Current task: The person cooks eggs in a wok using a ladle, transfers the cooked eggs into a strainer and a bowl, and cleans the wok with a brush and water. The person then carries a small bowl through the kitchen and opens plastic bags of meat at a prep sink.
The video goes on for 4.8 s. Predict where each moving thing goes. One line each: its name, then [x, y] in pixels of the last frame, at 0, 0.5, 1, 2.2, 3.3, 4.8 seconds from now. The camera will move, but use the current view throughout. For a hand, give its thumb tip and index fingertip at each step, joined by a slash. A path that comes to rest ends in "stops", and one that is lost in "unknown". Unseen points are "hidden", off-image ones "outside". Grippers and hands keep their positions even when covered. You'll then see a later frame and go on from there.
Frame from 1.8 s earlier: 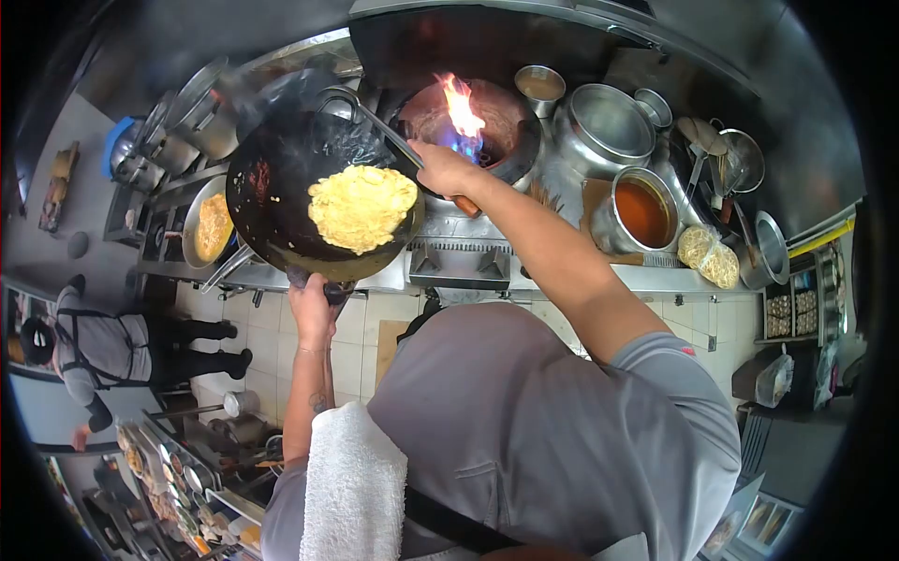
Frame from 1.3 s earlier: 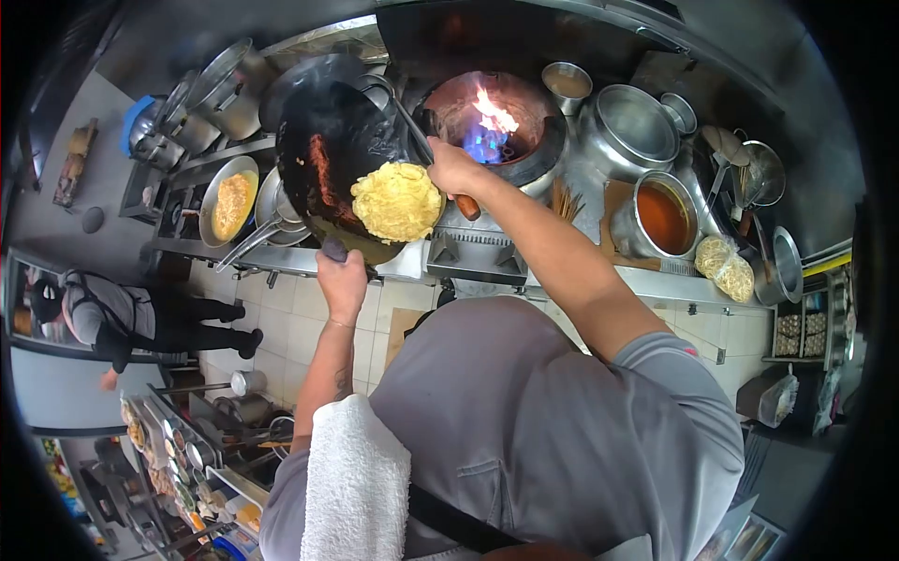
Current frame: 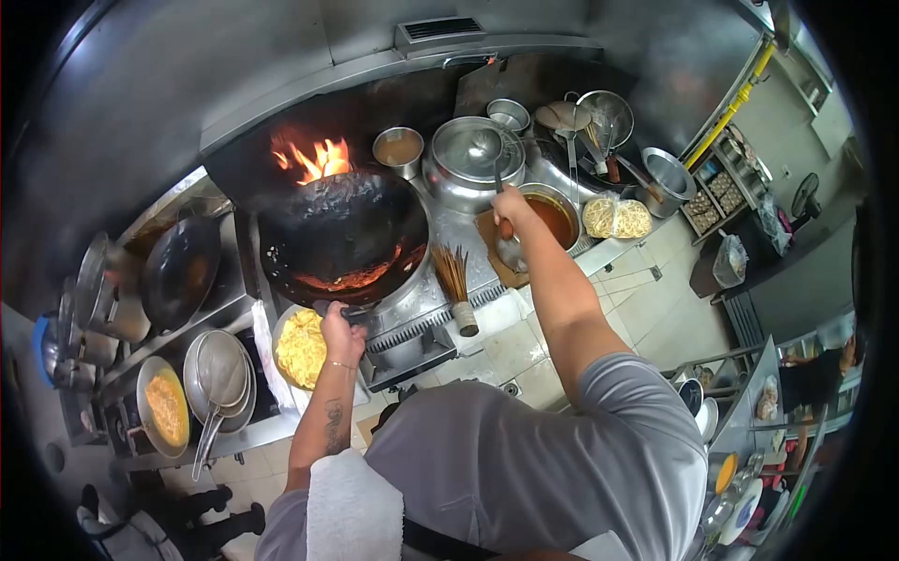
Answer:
long metal ladle with wooden grip: [499, 180] [460, 212] [503, 167] [456, 103] [472, 183] [490, 285]
dark pot-holder cloth: [334, 310] [357, 292] [320, 370] [340, 385] [338, 379] [299, 393]
bamboo wok brush: [457, 290] [457, 290] [457, 290] [457, 290] [457, 290] [297, 219]
left hand: [342, 300]/[345, 307] [356, 280]/[359, 287] [316, 354]/[328, 364] [336, 370]/[348, 378] [332, 361]/[342, 369] [299, 379]/[308, 384]
right hand: [506, 194]/[504, 190] [490, 231]/[478, 220] [516, 206]/[518, 178] [485, 135]/[469, 113] [484, 198]/[487, 197] [303, 238]/[306, 221]

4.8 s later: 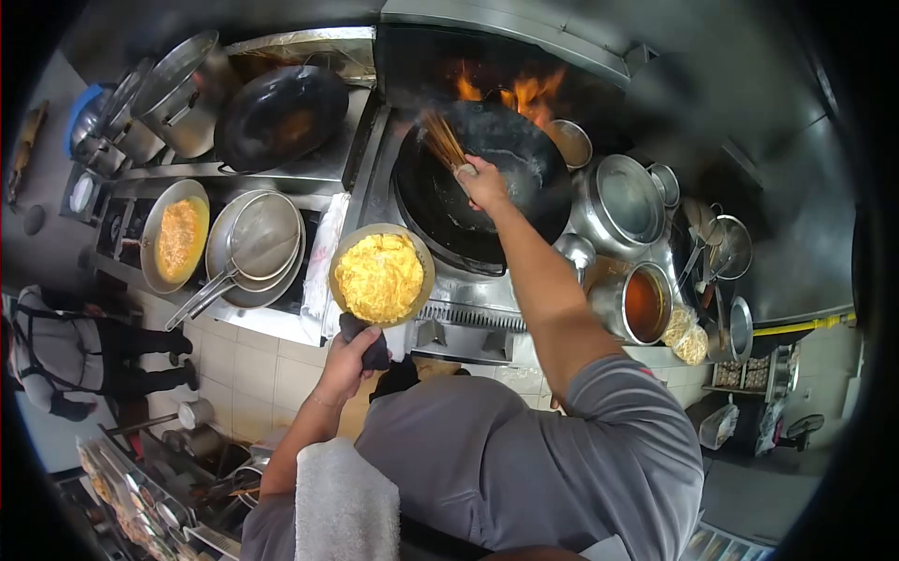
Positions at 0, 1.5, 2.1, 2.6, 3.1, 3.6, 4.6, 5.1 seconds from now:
large black wok: [489, 180] [489, 180] [487, 183] [488, 185] [485, 190] [483, 197] [502, 189] [488, 195]
dark pot-holder cloth: [365, 341] [388, 272] [476, 270] [469, 267] [471, 278] [450, 281] [443, 305] [453, 281]
bamboo wok brush: [451, 149] [438, 221] [566, 226] [577, 203] [593, 212] [604, 349] [556, 315] [559, 305]
left hand: [376, 328]/[379, 335] [387, 246]/[397, 258] [482, 245]/[485, 261] [474, 241]/[482, 259] [473, 266]/[477, 272] [460, 273]/[457, 282] [454, 309]/[446, 293] [462, 277]/[458, 280]
right hand: [455, 176]/[464, 159] [464, 243]/[463, 227] [580, 272]/[588, 250] [615, 249]/[611, 233] [613, 268]/[618, 252] [604, 396]/[618, 378] [563, 354]/[569, 338] [556, 347]/[563, 337]

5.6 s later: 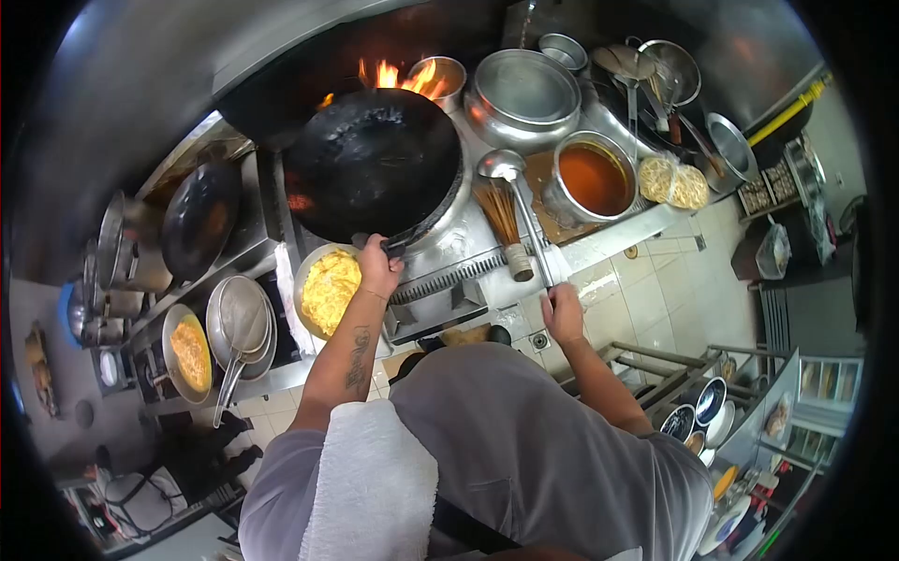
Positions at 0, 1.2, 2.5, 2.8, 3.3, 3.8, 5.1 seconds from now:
dark pot-holder cloth: [377, 245] [368, 397] [378, 344] [454, 418] outside hidden hidden
left hand: [383, 235]/[386, 241] [366, 378]/[375, 391] [383, 355]/[382, 342] [458, 416]/[461, 414] outside unknown
right hand: [544, 300]/[554, 296] [512, 306]/[506, 306] [501, 396]/[510, 387] [482, 460]/[499, 450] outside outside [479, 519]/[491, 518]

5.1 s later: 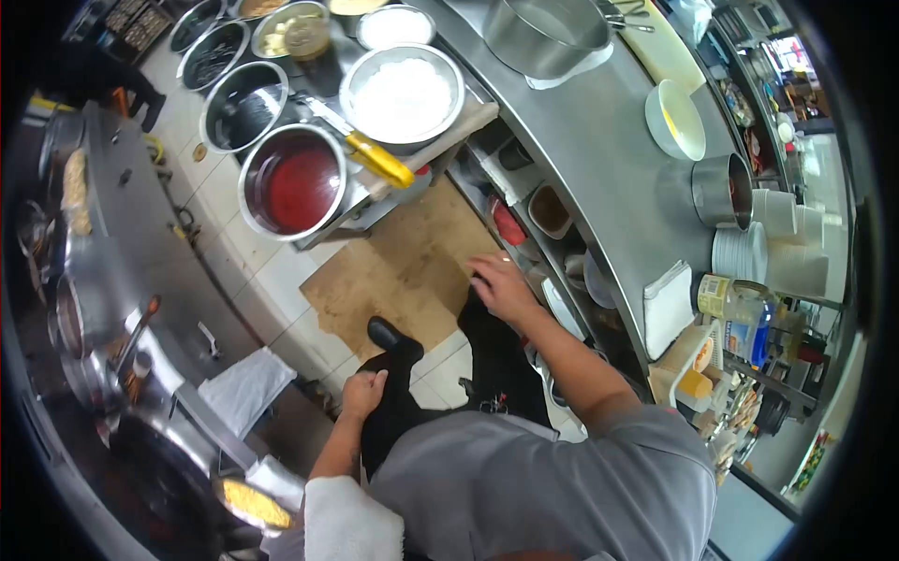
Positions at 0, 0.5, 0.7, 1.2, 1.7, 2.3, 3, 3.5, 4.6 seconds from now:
long metal ladle with wooden grip: [129, 351] [129, 351] [129, 351] [129, 351] [129, 351] [129, 351] [129, 351] [118, 355] [231, 496]
small white bowl: hidden hidden hidden hidden hidden [518, 252] [287, 547] outside [320, 557]
left hand: [384, 373]/[377, 386] [360, 283]/[364, 280] [359, 271]/[360, 264] [350, 284]/[350, 281] [349, 277]/[348, 273] [438, 330]/[431, 307] outside/[288, 553] outside outside/[327, 549]
right hand: [477, 283]/[468, 264] [461, 207]/[453, 198] [510, 192]/[503, 183] [603, 78]/[607, 70] [596, 106]/[600, 97] [536, 290]/[534, 284] [191, 391]/[169, 390] [150, 330]/[141, 319] [209, 469]/[207, 488]

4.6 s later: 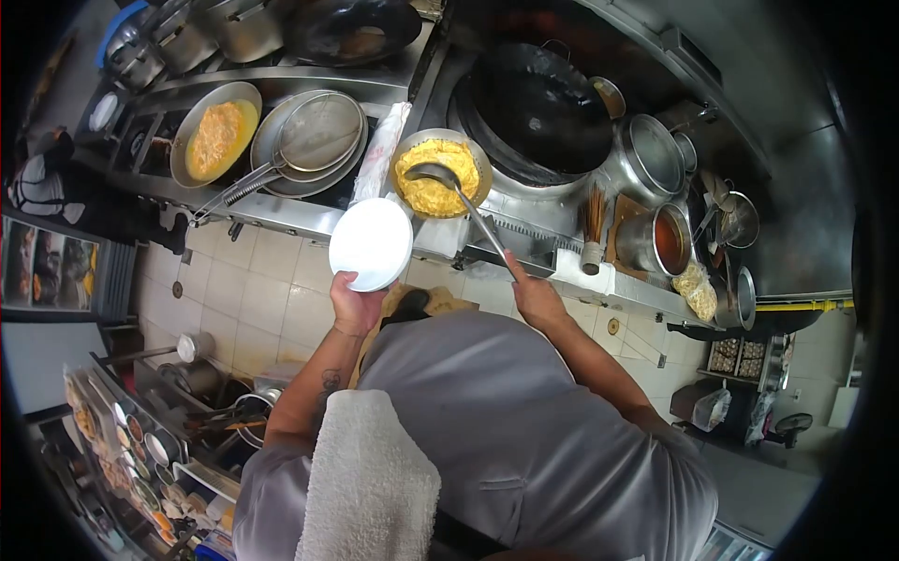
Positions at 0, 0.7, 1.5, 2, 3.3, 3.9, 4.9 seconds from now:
long metal ladle with wooden grip: [480, 224] [490, 238] [514, 237] [522, 205] [620, 234] hidden [582, 241]
small white bowl: [371, 244] [361, 219] [381, 158] [417, 141] [341, 149] [509, 197] outside
left hand: [354, 274]/[365, 245] [347, 224]/[342, 217] [365, 161]/[357, 158] [380, 136]/[401, 138] [293, 158]/[319, 145] [488, 154]/[497, 167] [417, 448]/[429, 434]
right hand: [516, 289]/[513, 251] [516, 281]/[511, 250] [536, 279]/[528, 249] [547, 276]/[543, 228] [600, 288]/[628, 261] [580, 261]/[591, 253] outside

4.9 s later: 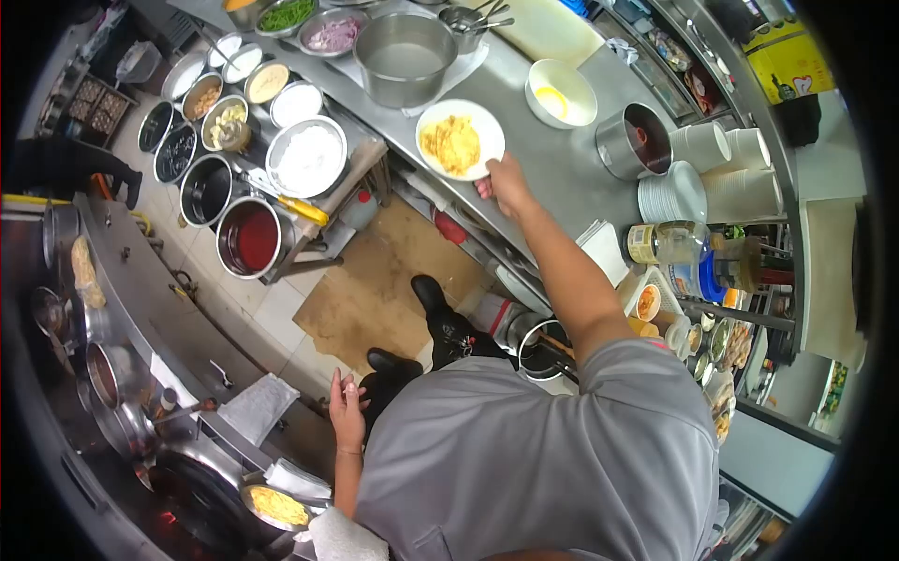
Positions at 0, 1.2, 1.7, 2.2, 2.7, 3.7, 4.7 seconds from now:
perforated metal strainer with handle: [277, 506] [277, 506] [277, 506] [277, 506] [277, 506] [228, 527] [148, 488]
yellow cooked eggs: [278, 506] [278, 506] [278, 506] [278, 506] [278, 506] [223, 532] [205, 459]
shallow white bowl: hidden hidden hidden [438, 298] [540, 207] [250, 462] [210, 478]
left hand: [349, 383]/[336, 369] [391, 414]/[383, 406] [391, 410]/[383, 401] [378, 438]/[365, 423] [311, 488]/[298, 490] [333, 534]/[319, 534] [286, 549]/outside
right hand: [486, 160]/[480, 157] [533, 178]/[545, 168] [538, 186]/[552, 181] [473, 337]/[467, 336] [535, 251]/[540, 239] [258, 439]/[229, 426] [231, 467]/[208, 452]

